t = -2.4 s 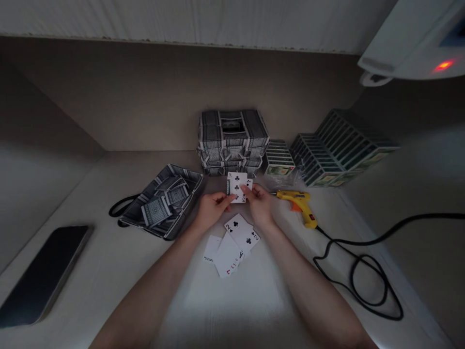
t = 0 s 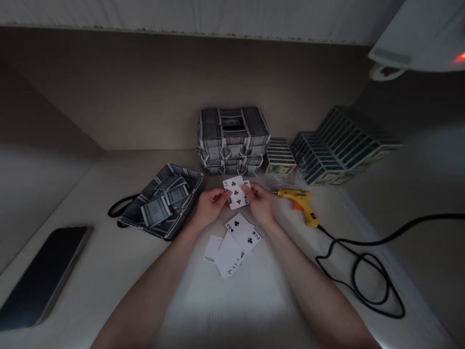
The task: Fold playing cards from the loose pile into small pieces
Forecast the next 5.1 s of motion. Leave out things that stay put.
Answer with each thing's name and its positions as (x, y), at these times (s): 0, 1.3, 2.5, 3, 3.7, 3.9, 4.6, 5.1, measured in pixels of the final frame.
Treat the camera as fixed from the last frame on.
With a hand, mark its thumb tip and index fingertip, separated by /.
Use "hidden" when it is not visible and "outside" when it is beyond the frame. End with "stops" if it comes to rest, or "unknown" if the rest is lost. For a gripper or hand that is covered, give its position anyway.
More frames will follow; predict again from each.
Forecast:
left hand: (233, 193)/(231, 201) (238, 203)/(239, 205) (241, 206)/(241, 208) (237, 203)/(239, 202) (230, 197)/(231, 198) (229, 195)/(229, 198) (229, 195)/(229, 198) (234, 196)/(233, 203)

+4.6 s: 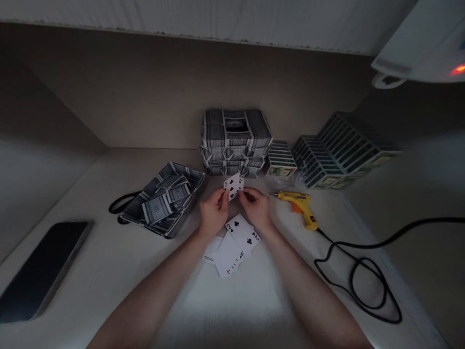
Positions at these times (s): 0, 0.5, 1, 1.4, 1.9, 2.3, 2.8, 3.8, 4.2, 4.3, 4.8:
pair of playing cards with three of clubs on top: (232, 186) (238, 188) (232, 187) (235, 189) (236, 192) (236, 193) (228, 201) (222, 196) (221, 197) (222, 196) (228, 193)
left hand: (230, 194)/(230, 198) (235, 195)/(234, 203) (229, 188)/(230, 194) (233, 191)/(233, 199) (234, 193)/(233, 202) (234, 195)/(229, 205) (239, 198)/(235, 198) (234, 193)/(233, 196) (233, 192)/(233, 194) (232, 191)/(233, 194) (229, 190)/(227, 180)
right hand: (242, 193)/(238, 193) (245, 195)/(243, 198) (248, 186)/(243, 194) (248, 185)/(245, 195) (246, 188)/(244, 200) (245, 191)/(243, 201) (236, 198)/(232, 200) (228, 203)/(226, 215) (229, 202)/(226, 212) (230, 200)/(226, 208) (235, 193)/(233, 201)

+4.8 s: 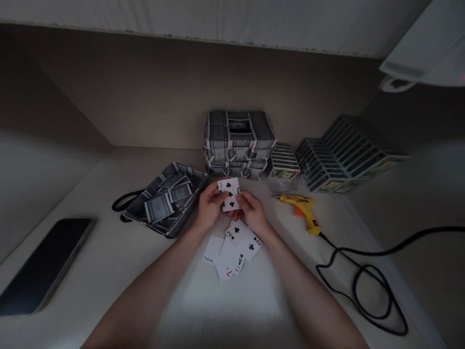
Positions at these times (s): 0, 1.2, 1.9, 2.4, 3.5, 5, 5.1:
right hand: (237, 195)/(235, 202) (237, 197)/(240, 184) (242, 194)/(245, 184) (241, 194)/(244, 185) (242, 191)/(240, 181) (244, 192)/(243, 190) (243, 192)/(243, 190)

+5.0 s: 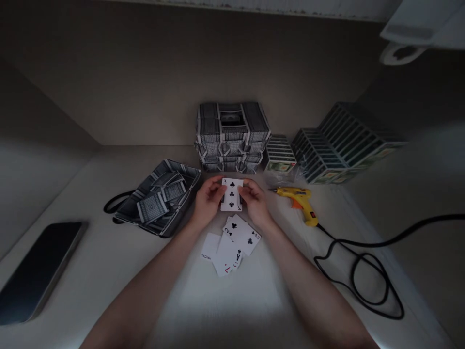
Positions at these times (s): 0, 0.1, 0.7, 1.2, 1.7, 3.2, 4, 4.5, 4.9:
pair of playing cards with three of clubs on top: (232, 195) (231, 196) (228, 198) (227, 199) (228, 202) (223, 196) (221, 199) stops
left hand: (227, 188)/(225, 181) (226, 188)/(226, 185) (222, 189)/(223, 190) stops
right hand: (239, 187)/(238, 185) (238, 188)/(238, 186) (236, 189)/(235, 189) (235, 192)/(235, 189) (235, 194)/(237, 191) (231, 190)/(231, 191) (224, 195)/(223, 197) (225, 194)/(223, 199) (227, 192)/(224, 199)

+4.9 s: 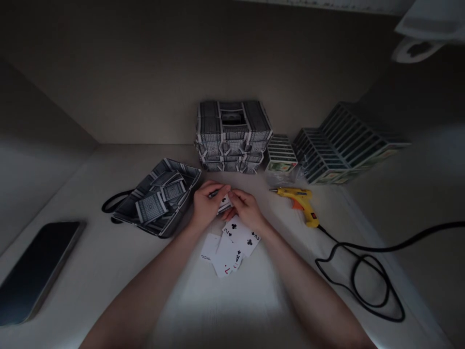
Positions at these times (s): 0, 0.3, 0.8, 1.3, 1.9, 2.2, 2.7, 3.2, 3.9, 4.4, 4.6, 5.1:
left hand: (229, 189)/(229, 190) (229, 191)/(228, 194) (228, 191)/(226, 195) (227, 191)/(226, 195) (223, 188)/(222, 193) (223, 187)/(221, 192) (220, 184)/(219, 191) (228, 192)/(226, 192) (230, 195)/(230, 196) (223, 189)/(225, 190) stops

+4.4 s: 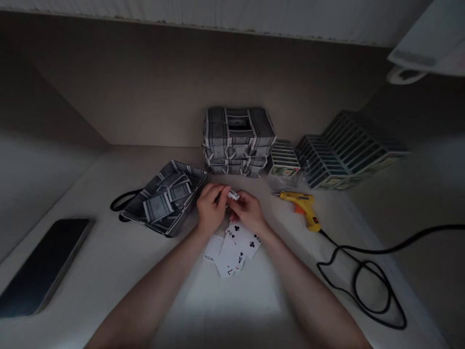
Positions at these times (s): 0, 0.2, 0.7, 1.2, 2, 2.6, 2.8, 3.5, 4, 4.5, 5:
right hand: (227, 200)/(231, 204) (228, 201)/(230, 201) (233, 195)/(231, 202) (233, 201)/(230, 200) (241, 189)/(237, 195) (242, 193)/(237, 193) (243, 197)/(236, 193) (246, 194)/(239, 193) (245, 190)/(240, 192) (238, 193)/(238, 191) (240, 190)/(237, 201)

